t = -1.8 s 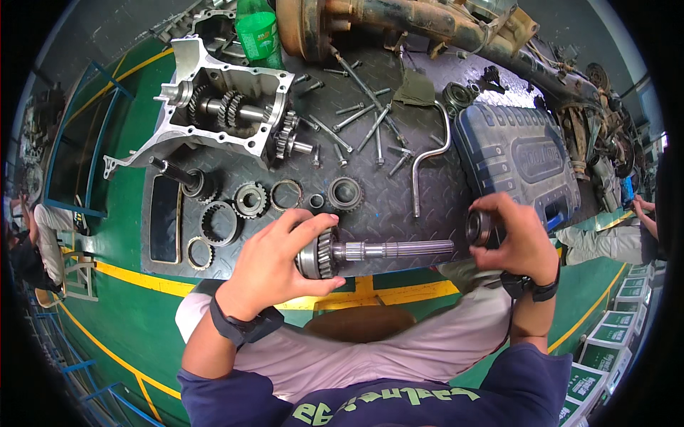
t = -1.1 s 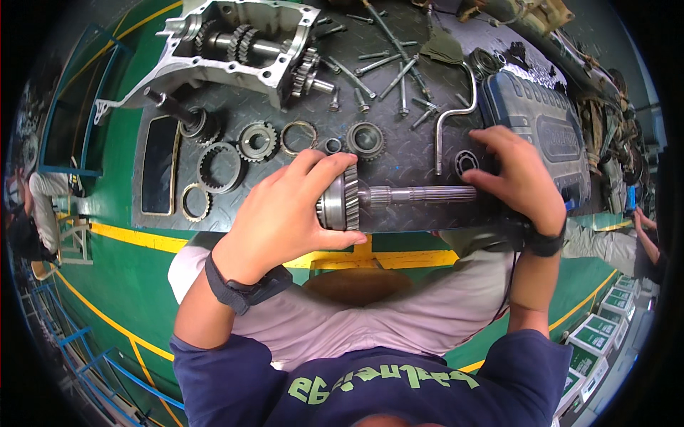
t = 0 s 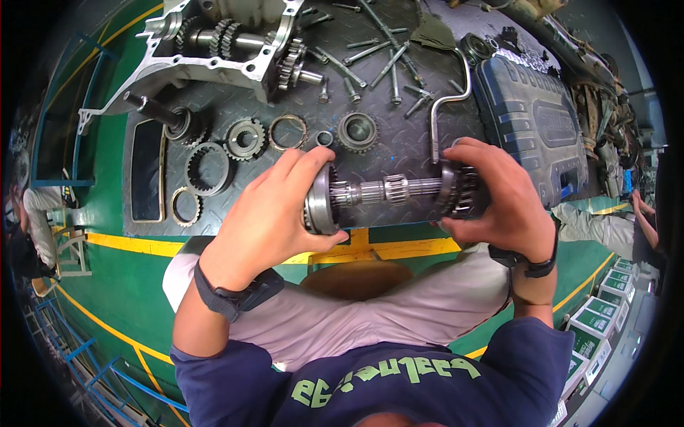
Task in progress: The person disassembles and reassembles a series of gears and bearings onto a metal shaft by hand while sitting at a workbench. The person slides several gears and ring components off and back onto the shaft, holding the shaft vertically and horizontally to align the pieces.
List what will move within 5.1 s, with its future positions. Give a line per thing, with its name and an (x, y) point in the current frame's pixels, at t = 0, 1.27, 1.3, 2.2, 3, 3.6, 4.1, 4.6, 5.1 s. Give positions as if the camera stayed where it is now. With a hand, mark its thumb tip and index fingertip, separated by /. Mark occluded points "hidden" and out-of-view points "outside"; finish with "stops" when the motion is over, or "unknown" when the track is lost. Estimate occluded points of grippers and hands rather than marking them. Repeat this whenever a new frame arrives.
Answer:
long splined steel shaft: (374, 191) (381, 205) (381, 205) (380, 202) (386, 201) (373, 200) (383, 198) (383, 201) (375, 198)
large helical gear: (457, 189) (413, 140) (410, 140) (401, 131) stops
larger needle roller bearing: (397, 189) (391, 204) (390, 205) (484, 203) (474, 147) stops
smaller needle roller bearing: (342, 193) (343, 200) (343, 201) (339, 199) (341, 198) (342, 202) (499, 190) (482, 181) (475, 137)
left hand: (335, 233)/(331, 154) (331, 236)/(338, 161) (332, 235)/(339, 161) (327, 235)/(331, 160) (328, 232)/(338, 157) (331, 233)/(333, 158) (326, 234)/(333, 159) (321, 236)/(328, 157) (320, 239)/(317, 156)
right hand: (455, 218)/(452, 154) (411, 170)/(420, 115) (410, 170)/(418, 116) (480, 219)/(472, 174) (470, 165)/(471, 129) (354, 212)/(354, 182) (499, 209)/(499, 179) (480, 196)/(482, 171) (468, 154)/(474, 133)

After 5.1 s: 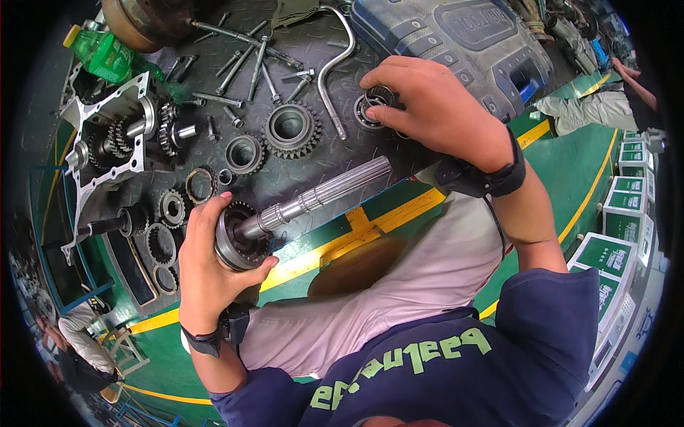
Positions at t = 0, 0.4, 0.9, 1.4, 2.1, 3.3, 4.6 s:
long splined steel shaft: (301, 203) (301, 203) (300, 203) (305, 201) (288, 210) (279, 217) (297, 193)
larger needle roller bearing: (381, 99) (389, 140) (387, 140) (360, 102) (345, 106) stops
large steel synchronizer sleeve: (240, 237) (241, 236) (242, 236) (241, 236) (239, 245) (311, 197) (410, 134)
dark bronze synchronizer ring: hidden hidden hidden hidden hidden (328, 187) (388, 91)
large toothed synchronizer hub: hidden hidden hidden hidden hidden (259, 227) (238, 231)
brass synchronizer ring: hidden hidden hidden hidden hidden (252, 248) (222, 244)
right hand: (377, 111)/(372, 85) (398, 154)/(365, 122) (420, 159)/(398, 141) (382, 123)/(367, 106) (276, 274)/(227, 208) (349, 212)/(289, 166) (410, 164)/(448, 141)

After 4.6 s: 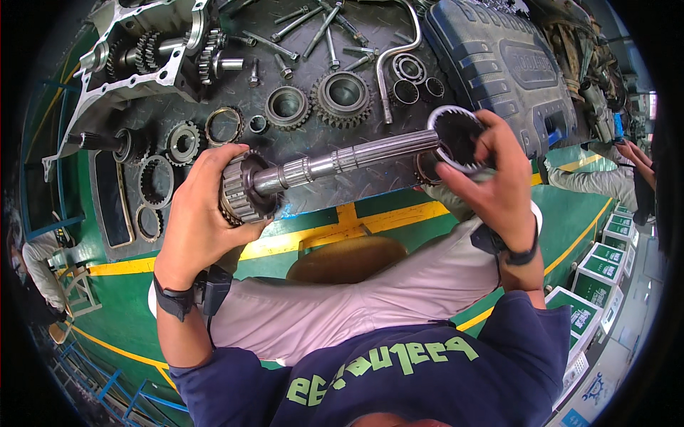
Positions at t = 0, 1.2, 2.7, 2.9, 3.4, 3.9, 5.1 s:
long splined steel shaft: (326, 164) (324, 166) (323, 175) (320, 163) (291, 128) (297, 135) (253, 102)
large steel synchronizer sleeve: (457, 139) (434, 141) stops
large toothed synchronizer hub: (250, 189) (255, 187) (433, 168) (482, 150) (388, 160) (380, 156) hidden
brass synchronizer ring: (228, 199) (235, 194) (239, 201) (235, 195) (223, 185) (221, 191) (351, 172)
medium helical gear: hidden hidden hidden hidden (213, 190) (228, 189) (353, 167)
left hand: (257, 217)/(243, 149) (261, 215)/(250, 149) (255, 211)/(259, 173) (251, 206)/(248, 169) (250, 189)/(236, 157) (265, 193)/(242, 154) (374, 186)/(336, 129)
right hand: (442, 168)/(483, 157) (413, 169)/(447, 139) (422, 198)/(419, 132) (458, 179)/(487, 111) (374, 194)/(394, 128) (375, 188)/(381, 137) (329, 201)/(333, 132)

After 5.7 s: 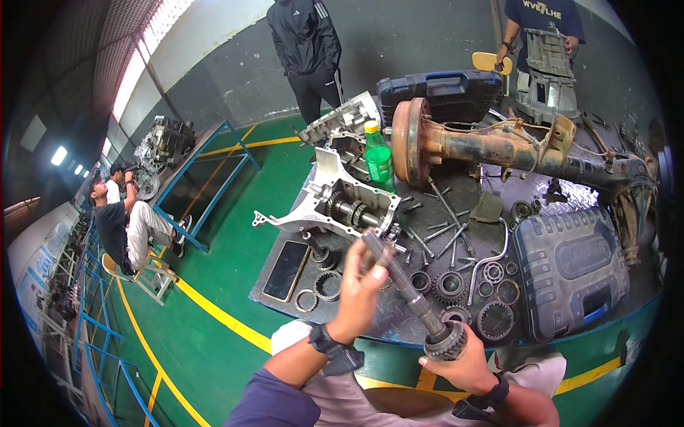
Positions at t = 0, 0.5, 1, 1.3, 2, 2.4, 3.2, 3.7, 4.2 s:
long splined steel shaft: (413, 295) (437, 303) (447, 285) (427, 293) (398, 302) (405, 331) (491, 283) (519, 294) (507, 313)
brass synchronizer ring: (371, 262) (354, 280) (369, 309) (361, 307) stops
medium helical gear: (446, 341) (468, 354) (471, 340) (459, 339) (425, 322) (328, 254) (405, 328) (407, 318) (406, 318)
left hand: (382, 267)/(374, 232) (369, 301)/(357, 259) (374, 330)/(374, 296) (363, 325)/(366, 292) (433, 340)/(431, 299) (328, 256)/(329, 233) (407, 350)/(417, 314) (406, 340)/(412, 310) (402, 339)/(404, 323)
right hand: (420, 362)/(441, 327) (441, 376)/(464, 336) (444, 364)/(461, 328) (430, 364)/(452, 323) (430, 358)/(445, 313) (442, 377)/(443, 351) (456, 351)/(463, 338) (453, 347)/(468, 332) (445, 360)/(455, 348)

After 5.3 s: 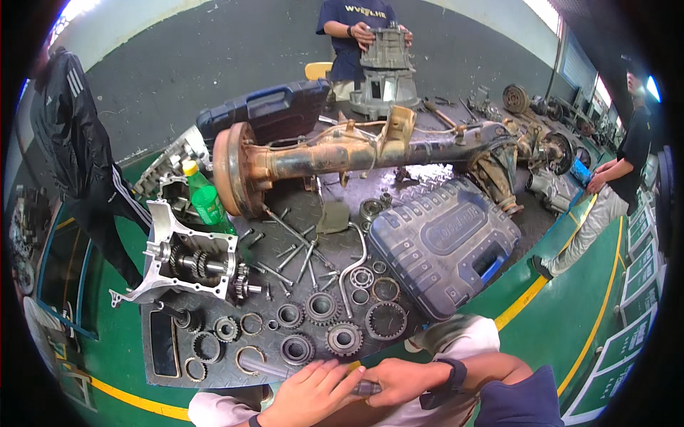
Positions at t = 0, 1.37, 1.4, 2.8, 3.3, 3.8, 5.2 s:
long splined steel shaft: (315, 378) (356, 383) (358, 383) (356, 373) (347, 369) (355, 372) (349, 374)
small toothed synchronizer hub: (226, 328) (226, 328) (226, 328) (226, 322) (295, 347) (219, 322) (222, 314)
small helical gear: (290, 315) (290, 315) (290, 315) (290, 315) (290, 315) (290, 315) (275, 321)
left hand: (358, 397)/(361, 370) (366, 390)/(363, 388) (367, 390)/(364, 386) (238, 334)/(223, 306) (279, 330)/(301, 325) (236, 325)/(218, 301) (274, 328)/(262, 308)
right hand: (367, 401)/(364, 390) (350, 370)/(380, 369) (350, 371)/(381, 369) (348, 388)/(349, 375) (341, 384)/(344, 370) (347, 388)/(348, 374) (341, 389)/(343, 377)

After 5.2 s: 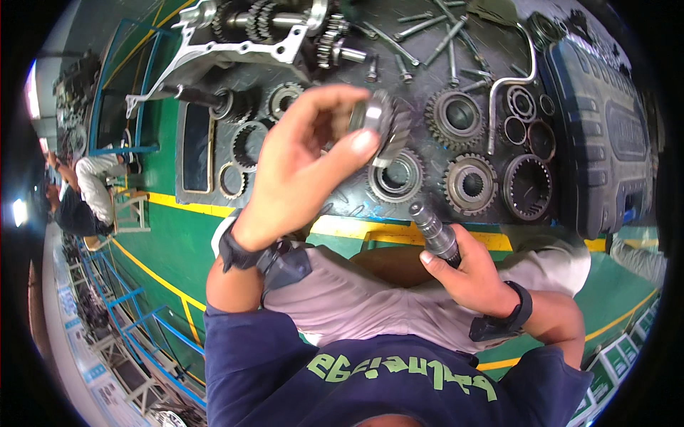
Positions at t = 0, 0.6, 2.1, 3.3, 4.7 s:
long splined steel shaft: (440, 239) (439, 248) (440, 280) (407, 268) (409, 264)
small helical gear: (383, 128) (428, 230) (449, 271) (416, 267) (418, 264)
left hand: (375, 140)/(361, 96) (403, 256)/(418, 197) (429, 300)/(474, 242) (356, 138)/(376, 121) (369, 156)/(387, 131)
right hand: (422, 258)/(431, 238) (421, 266)/(429, 238) (413, 286)/(414, 251) (401, 280)/(402, 259) (401, 277)/(402, 254)

